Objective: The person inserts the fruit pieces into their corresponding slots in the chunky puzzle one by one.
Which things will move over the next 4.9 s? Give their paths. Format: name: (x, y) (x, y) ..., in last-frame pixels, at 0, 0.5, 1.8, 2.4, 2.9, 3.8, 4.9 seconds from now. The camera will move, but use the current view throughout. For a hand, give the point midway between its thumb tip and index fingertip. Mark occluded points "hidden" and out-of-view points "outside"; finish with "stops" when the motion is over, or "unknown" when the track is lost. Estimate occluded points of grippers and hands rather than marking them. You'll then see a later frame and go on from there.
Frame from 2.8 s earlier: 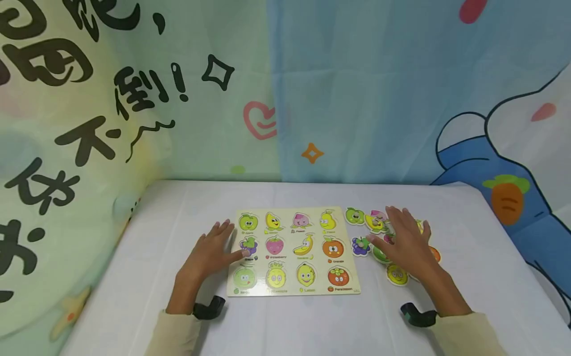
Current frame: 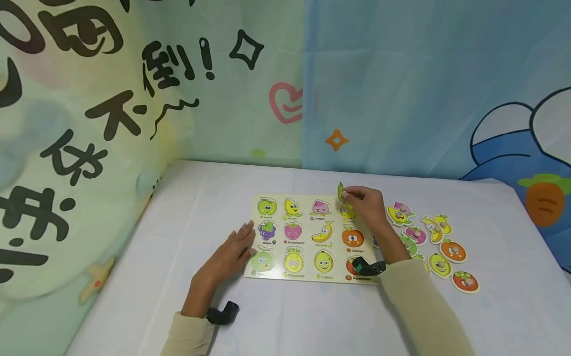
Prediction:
green apple puzzle piece: (341, 194) (325, 194) (284, 199) (272, 201) stops
right hand: (353, 191) (336, 192) (298, 199) (288, 200) (284, 201) (283, 202) (291, 203)

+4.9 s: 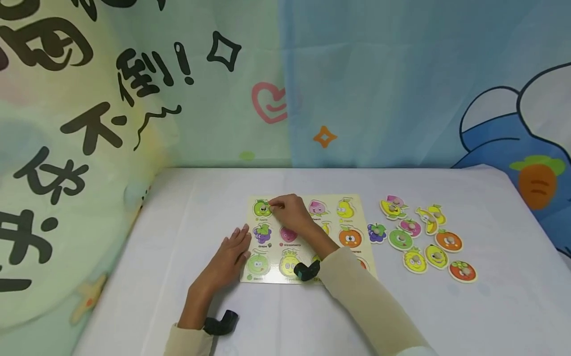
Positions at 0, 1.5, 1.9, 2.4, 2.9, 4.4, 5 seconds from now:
yellow mango puzzle piece: (391, 210) (391, 210) (391, 210) (388, 209) (385, 209) (341, 196) (314, 199)
right hand: (281, 204) (384, 192) (403, 199) (400, 205) (395, 208) (352, 193) (326, 195)

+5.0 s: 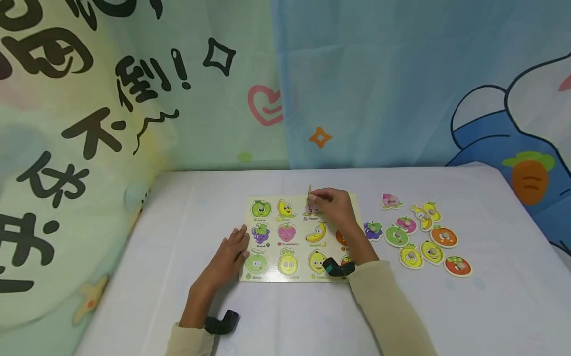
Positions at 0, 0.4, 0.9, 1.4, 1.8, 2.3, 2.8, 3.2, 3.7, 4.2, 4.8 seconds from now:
yellow mango puzzle piece: (310, 198) (298, 203) (292, 204) (286, 204) stops
right hand: (322, 194) (310, 200) (304, 201) (298, 203) stops

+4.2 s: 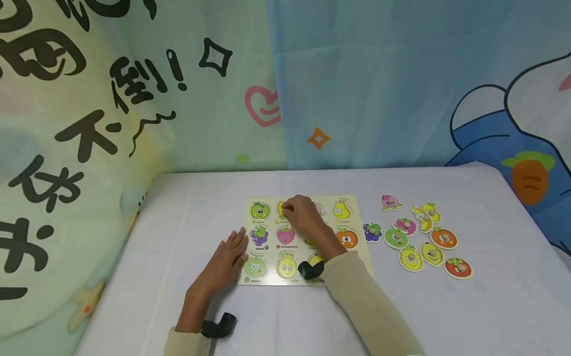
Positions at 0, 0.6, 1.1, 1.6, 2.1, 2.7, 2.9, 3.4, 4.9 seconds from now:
pink peach puzzle piece: (391, 202) (391, 202) (391, 202) (391, 202) (391, 202) (389, 202) (389, 202) (388, 201) (368, 194)
right hand: (294, 208) (295, 206) (306, 201) (327, 199) (353, 195) (381, 194) (391, 192) (404, 192) (377, 191)

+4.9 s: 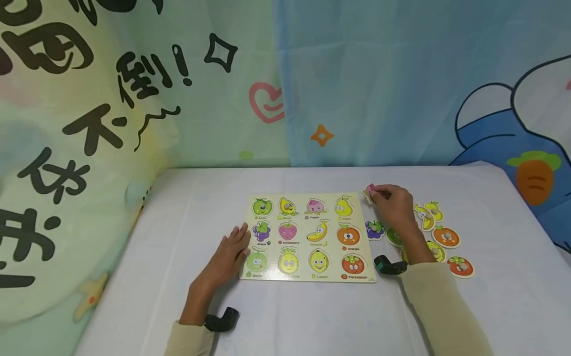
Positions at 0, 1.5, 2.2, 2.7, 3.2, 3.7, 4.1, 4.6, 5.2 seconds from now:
pink peach puzzle piece: (370, 192) (320, 200) (316, 202) stops
right hand: (380, 189) (332, 197) (326, 201) stops

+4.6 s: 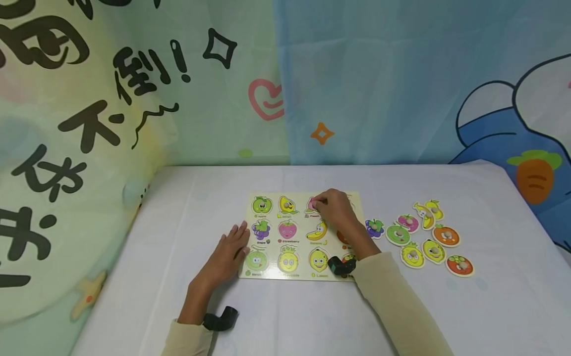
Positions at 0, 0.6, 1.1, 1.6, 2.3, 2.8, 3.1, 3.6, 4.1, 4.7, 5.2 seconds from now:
yellow pear puzzle piece: (434, 209) (434, 209) (434, 209) (434, 209) (434, 209) (434, 209) (434, 209) (433, 208) (432, 208) (446, 202) (426, 200)
right hand: (323, 201) (324, 202) (325, 200) (337, 196) (377, 194) (416, 196) (438, 198) (445, 204) (439, 206) (452, 200) (434, 196)

